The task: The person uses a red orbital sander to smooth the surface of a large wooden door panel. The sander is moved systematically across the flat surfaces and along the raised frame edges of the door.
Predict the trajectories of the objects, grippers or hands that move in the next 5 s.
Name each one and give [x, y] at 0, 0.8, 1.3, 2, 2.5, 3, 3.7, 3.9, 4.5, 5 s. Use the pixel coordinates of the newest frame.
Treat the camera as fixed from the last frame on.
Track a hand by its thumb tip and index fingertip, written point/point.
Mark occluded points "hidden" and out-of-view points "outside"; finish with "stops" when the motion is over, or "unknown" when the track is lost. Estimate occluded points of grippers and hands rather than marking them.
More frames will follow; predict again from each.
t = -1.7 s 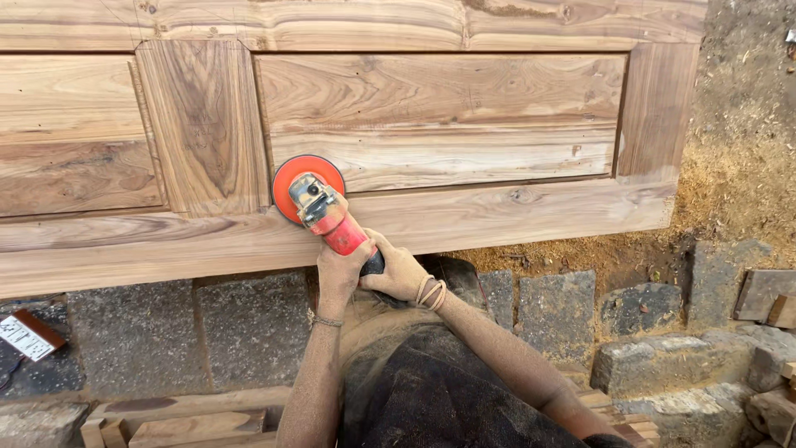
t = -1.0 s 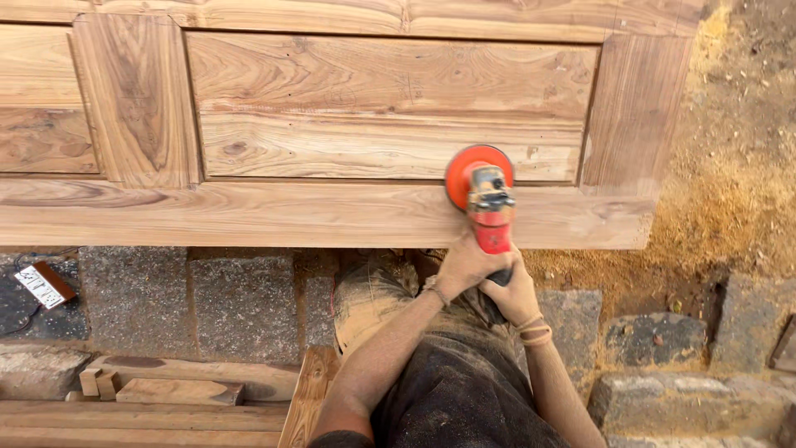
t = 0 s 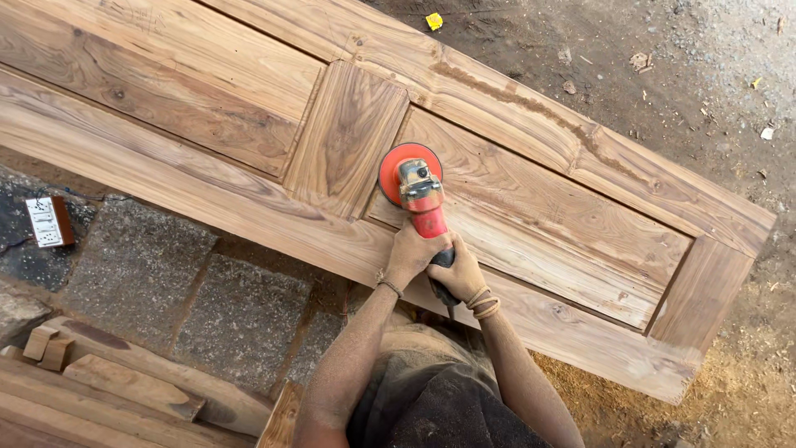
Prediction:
red power sander with orange disc: [422, 197] [449, 184] [523, 264] [607, 316] [697, 355] [666, 328] [451, 244] [462, 252] [656, 322] [694, 355]
left hand: [453, 239]/[424, 222] [485, 224]/[455, 210] [556, 307]/[522, 283] [639, 363]/[603, 336] [728, 408]/[682, 374] [675, 380]/[637, 344] [480, 282]/[459, 268] [493, 290]/[472, 274] [685, 377]/[648, 349] [700, 403]/[657, 366]
right hand: [430, 266]/[444, 236] [459, 255]/[474, 222] [524, 330]/[540, 301] [607, 382]/[618, 351] [674, 412]/[686, 391] [632, 379]/[647, 368] [456, 311]/[469, 276] [472, 319]/[485, 282] [642, 388]/[657, 364] [660, 397]/[672, 386]

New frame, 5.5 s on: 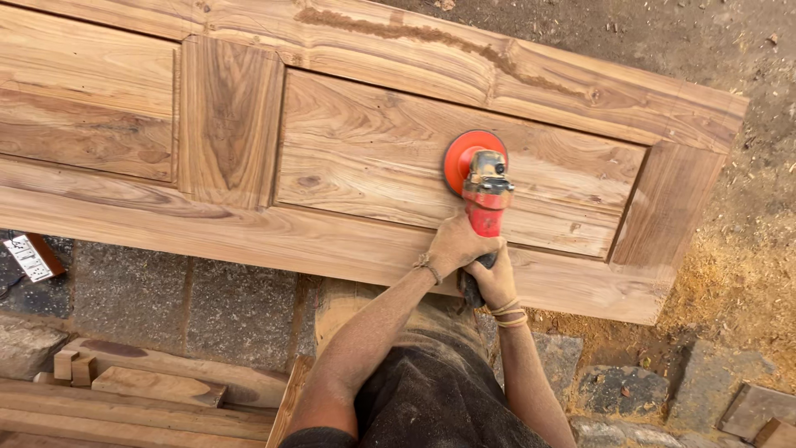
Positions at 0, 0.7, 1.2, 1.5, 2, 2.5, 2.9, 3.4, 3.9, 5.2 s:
red power sander with orange disc: [486, 193] [357, 190] [519, 218] [581, 224] [620, 252] [430, 201] [341, 211] [513, 228] [594, 243] [333, 165]
left hand: [503, 242]/[486, 222] [396, 228]/[385, 221] [553, 267]/[515, 241] [609, 276]/[583, 257] [621, 304]/[582, 269] [453, 252]/[435, 238] [381, 247]/[364, 230] [544, 280]/[513, 253] [599, 300]/[565, 265] [356, 206]/[347, 196]
right hand: [465, 259]/[481, 238] [378, 265]/[391, 221] [518, 292]/[538, 255] [568, 295]/[587, 264] [582, 305]/[599, 293] [423, 275]/[442, 251] [367, 283]/[381, 238] [507, 300]/[527, 267] [555, 299]/[574, 286] [353, 245]/[370, 207]

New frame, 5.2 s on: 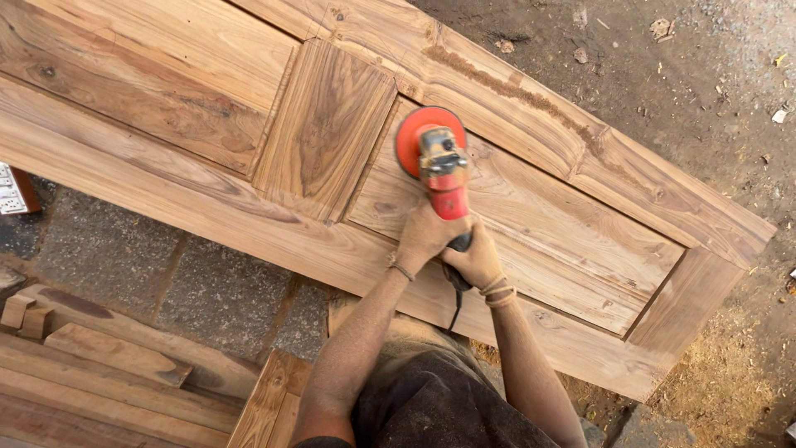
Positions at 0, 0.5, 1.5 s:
red power sander with orange disc: [444, 172] [476, 194] [537, 223]
left hand: [471, 219]/[448, 203] [501, 240]/[466, 213] [569, 269]/[532, 240]
right hand: [441, 249]/[459, 217] [463, 267]/[481, 242] [529, 291]/[547, 264]

